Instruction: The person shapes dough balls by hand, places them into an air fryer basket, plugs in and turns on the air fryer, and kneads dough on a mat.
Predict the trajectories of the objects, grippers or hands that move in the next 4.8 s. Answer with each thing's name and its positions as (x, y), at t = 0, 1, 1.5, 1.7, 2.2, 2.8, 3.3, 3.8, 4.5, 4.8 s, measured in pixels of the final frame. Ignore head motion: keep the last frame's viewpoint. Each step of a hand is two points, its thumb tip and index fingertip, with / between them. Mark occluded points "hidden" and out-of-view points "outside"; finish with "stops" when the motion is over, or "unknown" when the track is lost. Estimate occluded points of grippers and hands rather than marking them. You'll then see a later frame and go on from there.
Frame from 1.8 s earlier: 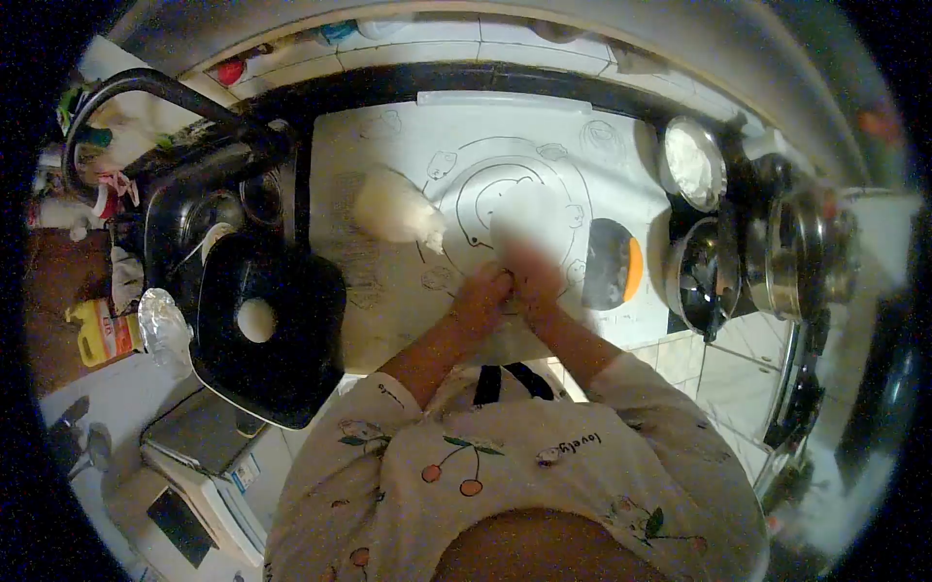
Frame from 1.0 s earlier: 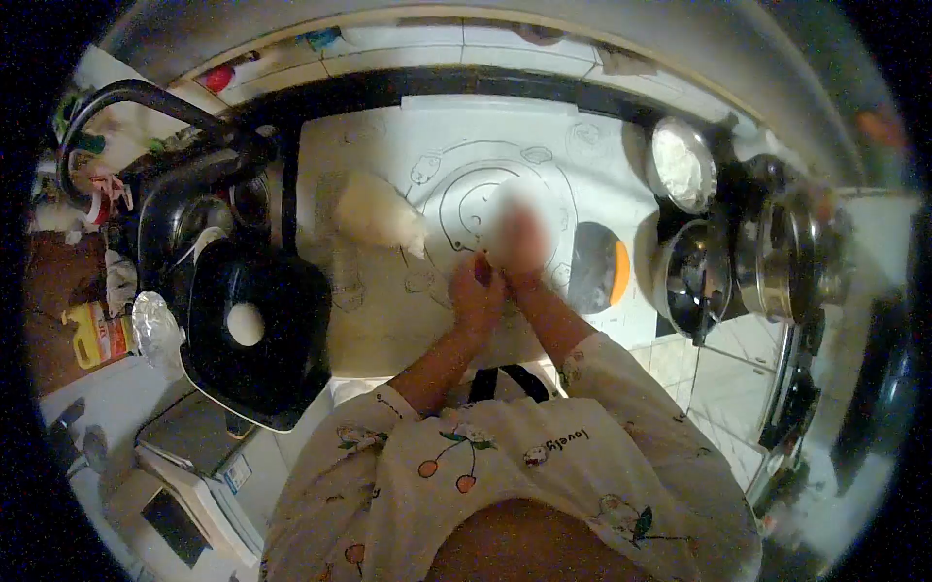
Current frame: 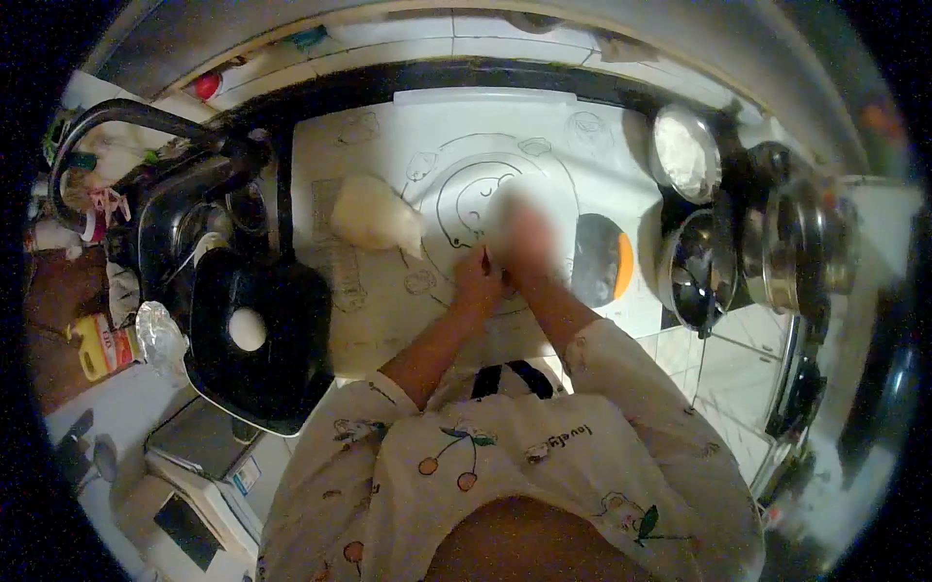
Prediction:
small white dough ball: hidden (490, 260) (500, 252) (499, 251) (492, 248) (494, 258) (498, 254) (511, 252) (531, 258) (508, 268)
left hand: (503, 266)/(495, 257) (484, 276)/(479, 260) (498, 258)/(486, 242) (493, 263)/(485, 246) (498, 263)/(488, 244) (493, 267)/(493, 248) (521, 271)/(504, 256) (517, 266)/(509, 252) (557, 255)/(550, 210) (503, 239)/(500, 205)
right hand: (506, 214)/(510, 210) (493, 230)/(501, 215) (522, 231)/(524, 242) (536, 225)/(532, 247) (379, 225)/(383, 183) (494, 237)/(494, 238) (512, 220)/(506, 233) (530, 219)/(525, 208) (575, 240)/(573, 226) (578, 244)/(560, 228)

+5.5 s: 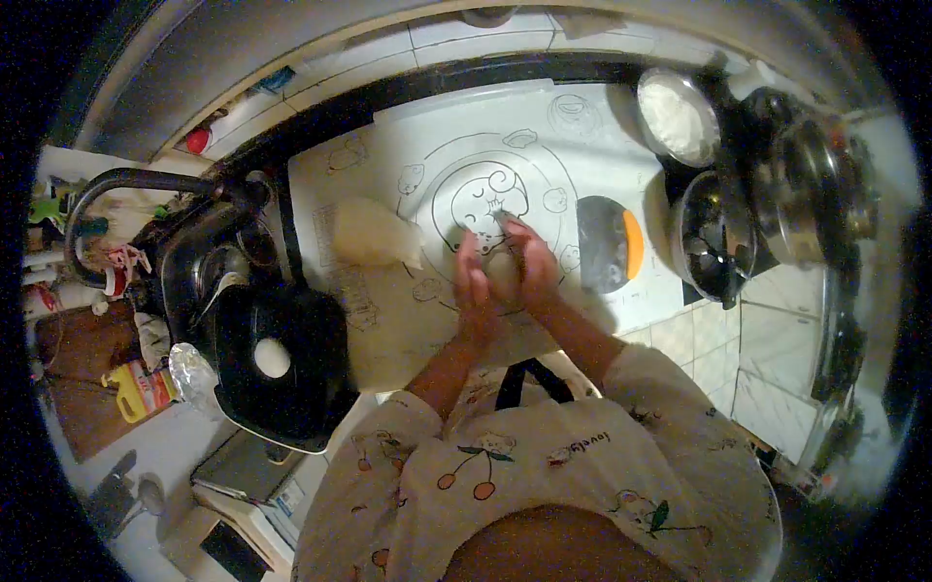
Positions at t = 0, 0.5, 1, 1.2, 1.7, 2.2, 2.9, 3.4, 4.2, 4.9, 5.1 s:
small white dough ball: (502, 274) (501, 272) (509, 254) (509, 256) (477, 273) (459, 309) (497, 282) (513, 301) (504, 265) (503, 258) (504, 253)
left hand: (485, 265)/(499, 234) (487, 273)/(496, 238) (524, 252)/(490, 214) (532, 245)/(507, 202) (452, 285)/(450, 263) (405, 350)/(406, 336) (394, 352)/(395, 337) (410, 350)/(411, 336) (497, 279)/(478, 238) (484, 265)/(483, 228) (491, 255)/(489, 219)
right hand: (522, 248)/(511, 228) (516, 250)/(502, 238) (539, 231)/(525, 208) (563, 239)/(552, 214) (479, 276)/(464, 250) (469, 314)/(450, 296) (494, 305)/(490, 254) (529, 314)/(521, 311) (543, 261)/(528, 234) (536, 221)/(507, 211) (527, 226)/(498, 216)

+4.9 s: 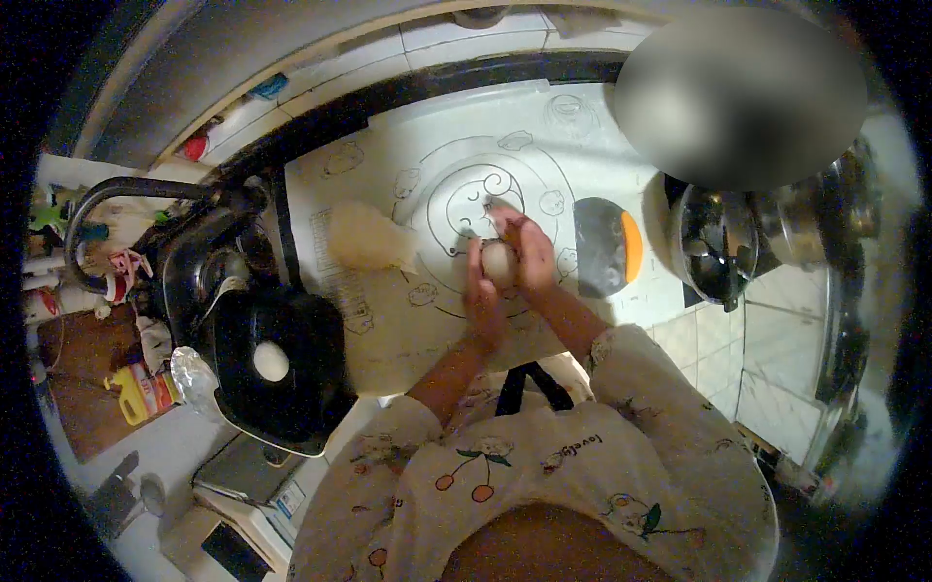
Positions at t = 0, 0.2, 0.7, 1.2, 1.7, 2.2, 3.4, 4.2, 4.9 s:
small white dough ball: (498, 262) (499, 257) (495, 262) (493, 268) (489, 273) (495, 264) (481, 300) (298, 348) (301, 343)
left hand: (477, 270)/(477, 232) (484, 259)/(484, 222) (457, 257)/(477, 224) (477, 268)/(487, 235) (476, 258)/(469, 230) (531, 251)/(508, 203) (402, 385)/(393, 372) (350, 454)/(343, 446) (329, 455)/(323, 453)
right hand: (531, 224)/(502, 214) (522, 230)/(493, 220) (519, 237)/(501, 228) (511, 240)/(491, 238) (541, 227)/(517, 225) (565, 238)/(546, 224) (480, 317)/(472, 281) (295, 358)/(287, 337) (297, 345)/(287, 325)

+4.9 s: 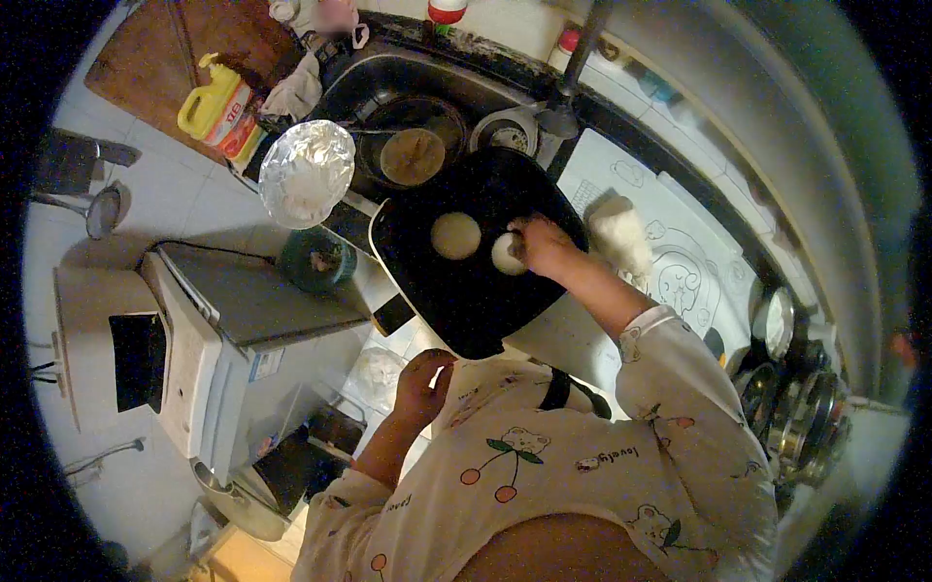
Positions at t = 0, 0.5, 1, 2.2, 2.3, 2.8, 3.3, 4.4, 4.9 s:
small white dough ball: (456, 236) (456, 236) (456, 236) (456, 236) (456, 236) (446, 248) (469, 231) (664, 343) (666, 330)
left hand: (448, 366)/(450, 361) (410, 338)/(383, 301) (411, 329)/(394, 303) (390, 376)/(367, 359) (390, 385)/(368, 370) (404, 386)/(382, 372) (396, 376)/(382, 365) (658, 368)/(686, 333) (659, 390)/(686, 349)
right hand: (510, 252)/(509, 228) (494, 277)/(489, 252) (509, 251)/(505, 224) (508, 259)/(506, 237) (500, 257)/(502, 230) (445, 269)/(450, 224) (467, 239)/(471, 217) (696, 369)/(700, 361) (708, 366)/(718, 354)

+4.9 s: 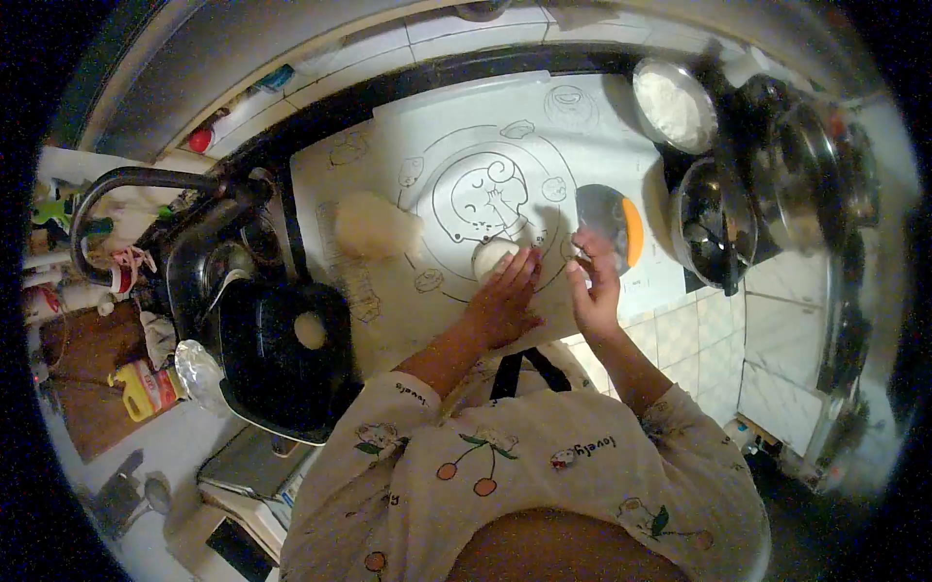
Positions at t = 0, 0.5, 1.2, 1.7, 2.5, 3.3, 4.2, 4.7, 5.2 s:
small white dough ball: (495, 260) (496, 259) (498, 261) (498, 264) (497, 261) (489, 266) (490, 278) (477, 308) (480, 305)
left hand: (541, 324)/(537, 259) (528, 298)/(523, 244) (511, 291)/(499, 238) (515, 339)/(501, 279) (526, 324)/(516, 262) (495, 277)/(463, 251) (479, 278)/(482, 259) (480, 308)/(479, 281) (457, 291)/(473, 281)
right hand: (574, 263)/(578, 238) (487, 310)/(501, 248) (489, 295)/(505, 238) (504, 333)/(505, 279) (509, 300)/(521, 248) (495, 289)/(496, 240) (500, 273)/(494, 262) (487, 292)/(490, 277) (503, 293)/(500, 284)

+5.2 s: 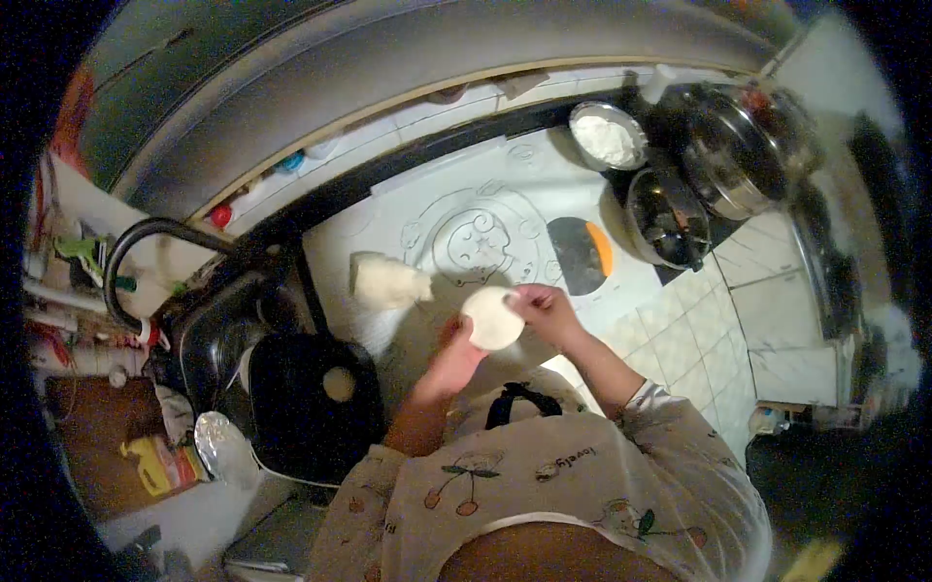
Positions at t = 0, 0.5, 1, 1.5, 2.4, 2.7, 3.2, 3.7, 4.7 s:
small white dough ball: (492, 317) (483, 332) (516, 328) (499, 303) (479, 234) (488, 240) (494, 251) (496, 275) (492, 275)
oil spray bottle with white top: (655, 87) (655, 87) (657, 86) (682, 63) (558, 295) (552, 285) (567, 278) (577, 177) (545, 187)
left hand: (470, 315)/(480, 308) (472, 333)/(480, 324) (508, 331)/(502, 320) (484, 304)/(487, 293) (463, 236)/(471, 225) (480, 245)/(476, 235) (500, 255)/(486, 238) (458, 275)/(482, 256) (486, 284)/(492, 260)
right hand: (508, 303)/(504, 300) (640, 135)/(656, 125) (644, 77)/(668, 78) (670, 49)/(698, 49) (543, 308)/(534, 283) (534, 295)/(527, 273) (547, 288)/(541, 262) (569, 171)/(569, 151) (498, 324)/(474, 265)

